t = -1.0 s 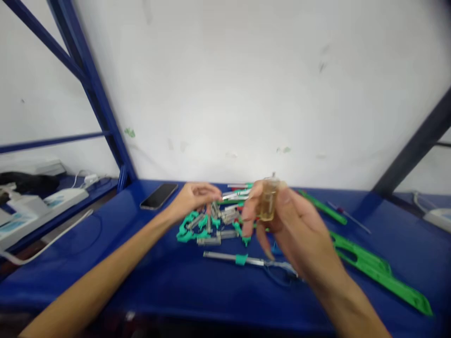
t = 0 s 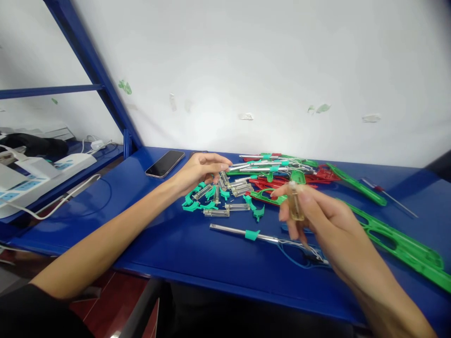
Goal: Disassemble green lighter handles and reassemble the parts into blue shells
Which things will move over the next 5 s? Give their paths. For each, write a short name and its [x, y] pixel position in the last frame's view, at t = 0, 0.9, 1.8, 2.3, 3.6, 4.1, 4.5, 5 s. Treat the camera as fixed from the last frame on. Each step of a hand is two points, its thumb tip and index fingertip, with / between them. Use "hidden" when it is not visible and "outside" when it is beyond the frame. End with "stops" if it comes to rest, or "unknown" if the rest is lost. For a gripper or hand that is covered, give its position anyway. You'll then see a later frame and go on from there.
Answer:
left hand: [231, 169]/[231, 166] [232, 170]/[229, 170] [211, 182]/[214, 186] [197, 186]/[192, 184] [213, 176]/[211, 172] [222, 178]/[216, 179] [225, 181]/[214, 185] [216, 183]/[229, 189]
right hand: [294, 186]/[274, 198] [293, 186]/[271, 198] [290, 189]/[272, 202] [288, 188]/[268, 201] [287, 191]/[266, 197] [285, 188]/[270, 211] [285, 188]/[269, 207] [285, 188]/[272, 212]

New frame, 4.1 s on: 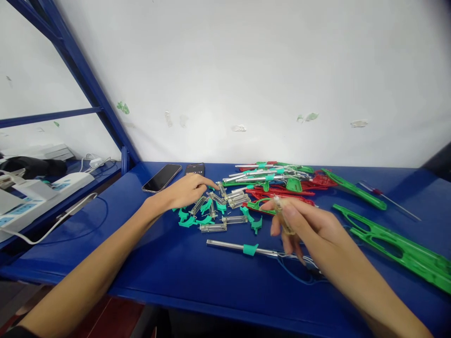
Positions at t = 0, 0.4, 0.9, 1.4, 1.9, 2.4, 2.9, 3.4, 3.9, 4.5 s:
left hand: [218, 190]/[213, 192] [221, 194]/[211, 198] [213, 196]/[226, 201] [213, 198]/[227, 198] [210, 195]/[219, 205] [208, 192]/[210, 207] [206, 196]/[206, 213] [206, 191]/[193, 196] [196, 198]/[190, 197] [194, 198]/[188, 198]
right hand: [278, 200]/[266, 224] [278, 201]/[265, 220] [278, 201]/[269, 225] [276, 201]/[270, 229] [276, 201]/[270, 229] [275, 202]/[273, 232] [274, 203]/[272, 231] [273, 204]/[268, 229] [273, 203]/[264, 225] [272, 204]/[259, 218]

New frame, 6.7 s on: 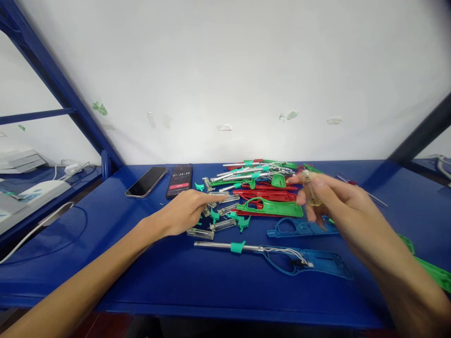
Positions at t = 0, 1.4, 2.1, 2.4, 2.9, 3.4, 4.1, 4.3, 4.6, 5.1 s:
clear lighter fuel tank with yellowish fluid: [311, 190] [310, 190] [307, 193] [304, 193] [295, 210] [329, 318] [323, 294] [320, 296] stops
left hand: [197, 207]/[226, 200] [193, 177]/[204, 171] [188, 171]/[189, 174] [198, 174]/[198, 173] [244, 193]/[249, 191] [288, 261]/[297, 265] [288, 270]/[297, 274] [287, 270]/[293, 272] [287, 268]/[290, 270] [283, 265]/[288, 267]
right hand: [308, 175]/[290, 189] [307, 175]/[291, 192] [302, 178]/[291, 197] [298, 181]/[291, 201] [289, 205]/[280, 206] [318, 308]/[312, 292] [310, 282]/[304, 264] [307, 284]/[300, 267] stops

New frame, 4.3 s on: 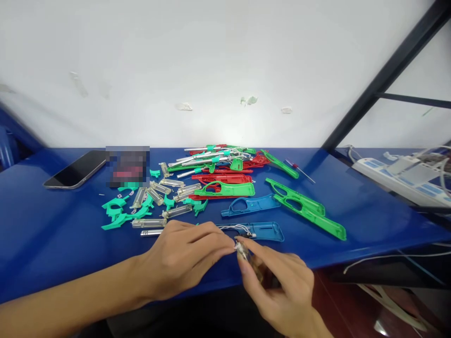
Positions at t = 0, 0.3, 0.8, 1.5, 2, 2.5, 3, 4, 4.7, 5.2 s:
clear lighter fuel tank with yellowish fluid: [252, 262] [251, 262] [252, 261] [249, 261] [248, 261] [242, 265] [241, 267] [246, 267] [247, 279] [250, 263]
left hand: [226, 246]/[233, 246] [227, 244]/[231, 245] [223, 242]/[230, 243] [222, 242]/[232, 241] [219, 239]/[230, 243] [210, 236]/[217, 252] [209, 241]/[217, 262] [218, 243]/[227, 254] [212, 246]/[222, 272] [221, 242]/[227, 251]
right hand: [245, 255]/[240, 241] [244, 256]/[239, 244] [245, 255]/[239, 242] [243, 253]/[238, 240] [242, 253]/[238, 240] [236, 254]/[231, 239] [235, 257]/[232, 241] [238, 260]/[236, 243] [240, 271]/[234, 255] [243, 255]/[240, 242]

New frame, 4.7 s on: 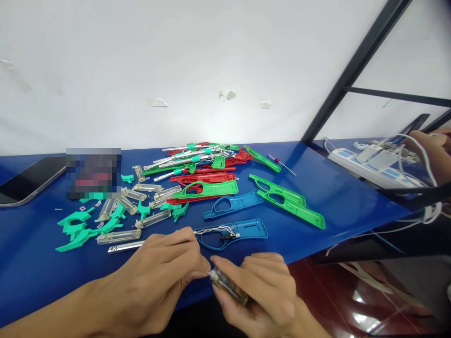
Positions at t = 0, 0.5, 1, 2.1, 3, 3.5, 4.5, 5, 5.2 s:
clear lighter fuel tank with yellowish fluid: [230, 287] [232, 269] [232, 271] [229, 270] [274, 235] [248, 164] [263, 243] [256, 252] [253, 253]
left hand: [187, 258]/[200, 286] [199, 251]/[206, 260] [195, 250]/[206, 264] [213, 257]/[199, 282] [209, 247]/[192, 282] [206, 265]/[229, 269] [213, 247]/[219, 255] [218, 259]/[217, 255] [215, 251]/[209, 252]
right hand: [222, 279]/[215, 262] [224, 262]/[220, 247] [224, 265]/[216, 247] [222, 271]/[213, 250] [270, 223]/[260, 225] [236, 171]/[242, 171] [220, 230]/[252, 264] [215, 237]/[244, 272] [215, 237]/[241, 268]

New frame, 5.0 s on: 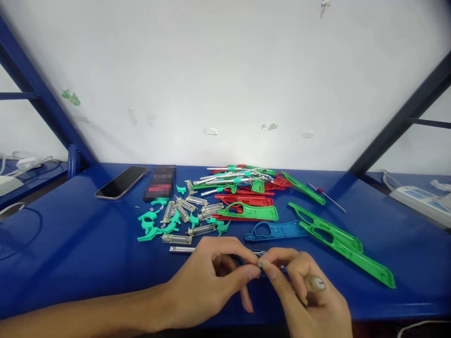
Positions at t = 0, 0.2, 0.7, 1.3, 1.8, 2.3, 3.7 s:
clear lighter fuel tank with yellowish fluid: [311, 285] [309, 286] [284, 257] [273, 264] [268, 268] [268, 270] [279, 289]
small white ring: [260, 264] [259, 261] [255, 253] [261, 264] [260, 262] [260, 265] [265, 273]
left hand: [274, 280]/[268, 276] [270, 271]/[259, 272] [260, 254]/[251, 269] [266, 263]/[257, 281] [269, 260]/[256, 277] [270, 263]/[256, 281] [267, 269]/[257, 293]
right hand: [267, 259]/[296, 304] [267, 258]/[293, 299] [282, 257]/[264, 246] [270, 264]/[256, 246] [268, 268]/[254, 248] [270, 277]/[255, 243] [263, 294]/[264, 275]

